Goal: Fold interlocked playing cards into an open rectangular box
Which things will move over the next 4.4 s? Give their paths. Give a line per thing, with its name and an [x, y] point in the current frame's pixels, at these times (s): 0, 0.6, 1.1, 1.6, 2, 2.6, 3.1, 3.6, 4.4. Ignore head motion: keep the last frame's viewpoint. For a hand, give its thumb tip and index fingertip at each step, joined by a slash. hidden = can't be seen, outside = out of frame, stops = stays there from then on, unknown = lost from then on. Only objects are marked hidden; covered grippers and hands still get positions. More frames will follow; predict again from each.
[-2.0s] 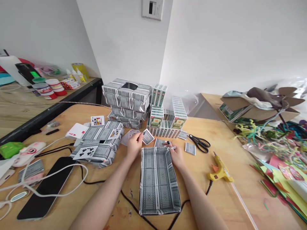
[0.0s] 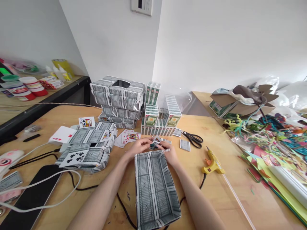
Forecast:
open tray of interlocked cards: [155, 189] [158, 190] [112, 165] [71, 137] stops
playing card folded into a square: [156, 143] [150, 136] [150, 138] [151, 141] [151, 142] [153, 146] [151, 142] [152, 142] [149, 145]
left hand: [152, 145]/[154, 146] [149, 142]/[150, 140] unknown
right hand: [157, 146]/[155, 147] [164, 154]/[164, 157] [163, 126]/[166, 135] [136, 122]/[135, 123] [157, 148]/[156, 142] [155, 146]/[157, 147] [155, 146]/[155, 147] [155, 147]/[157, 141] [153, 146]/[152, 148]

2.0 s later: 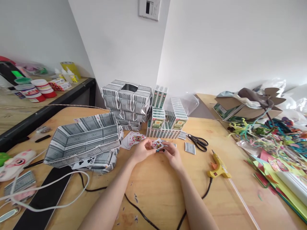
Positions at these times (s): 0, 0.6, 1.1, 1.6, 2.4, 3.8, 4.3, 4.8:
left hand: [156, 151]/[153, 148] [158, 153]/[158, 152] [157, 149]/[155, 149] [156, 145]/[153, 136] [154, 146]/[155, 141] [154, 146]/[156, 146] [154, 146]/[156, 148] [154, 146]/[156, 149]
right hand: [163, 151]/[162, 145] [162, 148]/[163, 150] [161, 149]/[161, 150] [162, 149]/[164, 143] [160, 148]/[159, 151] stops

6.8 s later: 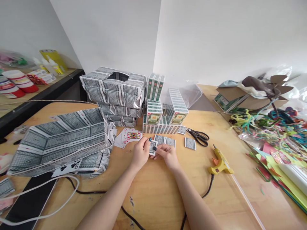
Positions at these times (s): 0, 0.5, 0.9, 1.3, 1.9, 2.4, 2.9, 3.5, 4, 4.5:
playing card folded into a square: [153, 148] [156, 142] [156, 142] [157, 142] [158, 142] [155, 146] [153, 149] [154, 149] [156, 151] [157, 159]
left hand: [149, 140]/[149, 147] [154, 144]/[151, 150] [153, 144]/[153, 150] [155, 145]/[152, 153] [156, 147]/[155, 156] [147, 142]/[151, 135] [152, 141]/[150, 148] [151, 142]/[150, 149] [153, 146]/[150, 154] [158, 152]/[152, 157]
right hand: [156, 148]/[153, 151] [160, 144]/[157, 145] [160, 144]/[159, 145] [160, 144]/[159, 144] [162, 143]/[161, 144] [160, 145]/[161, 140] [159, 144]/[158, 145] [160, 145]/[160, 146] [161, 142]/[159, 140] [183, 143]/[187, 136]

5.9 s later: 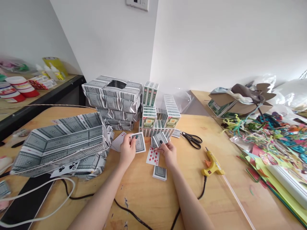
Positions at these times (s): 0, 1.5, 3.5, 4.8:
folded grey card unit: [160, 140] [158, 144] [150, 148] [143, 146]
grey-backed playing card: [138, 142] [146, 149] [154, 162] [151, 156]
folded grey card unit: [176, 134] [176, 134] hidden [167, 143]
left hand: [135, 139]/[135, 136] [144, 145]/[147, 144] [151, 153]/[154, 145] [144, 150]/[143, 141]
right hand: [161, 143]/[161, 143] [156, 148]/[156, 140] unknown

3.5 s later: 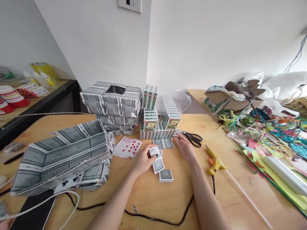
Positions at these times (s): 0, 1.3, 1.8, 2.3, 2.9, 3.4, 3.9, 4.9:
folded grey card unit: [154, 151] [146, 151] [145, 148] [141, 146] [143, 144] [145, 146] stops
grey-backed playing card: [158, 165] [155, 159] [155, 153] [151, 147] [153, 145] [155, 147] [157, 147] [154, 146]
folded grey card unit: hidden [170, 145] [168, 145] [167, 145] [164, 145] [167, 150] [168, 150] [164, 148]
left hand: [155, 156]/[157, 147] [147, 153]/[146, 144] [147, 149]/[143, 142] [144, 145]/[138, 140] [145, 148]/[139, 138] [147, 151]/[142, 138] [149, 152]/[143, 139] [147, 145]/[141, 140]

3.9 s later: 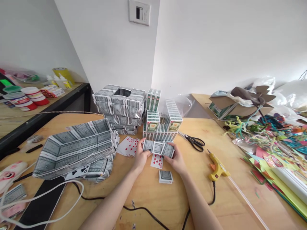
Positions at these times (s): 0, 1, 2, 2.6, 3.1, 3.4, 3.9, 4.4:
folded grey card unit: [148, 146] [146, 146] [145, 150] [146, 151] [149, 152] [150, 153] stops
grey-backed playing card: [158, 148] [155, 146] [153, 152] [154, 153] [155, 154] stops
folded grey card unit: [168, 151] [164, 149] [164, 155] stops
left hand: [150, 151]/[145, 139] [149, 145]/[144, 140] [148, 147]/[149, 145] [148, 146]/[149, 145] [151, 148]/[152, 148] [152, 149]/[153, 148] [153, 150]/[154, 149] [155, 151]/[157, 149]
right hand: [165, 156]/[168, 145] [162, 155]/[165, 143] [159, 161]/[160, 148] [160, 163]/[160, 150] [159, 163]/[160, 150] [159, 164]/[160, 150] [158, 164]/[161, 151] [159, 163]/[161, 148]

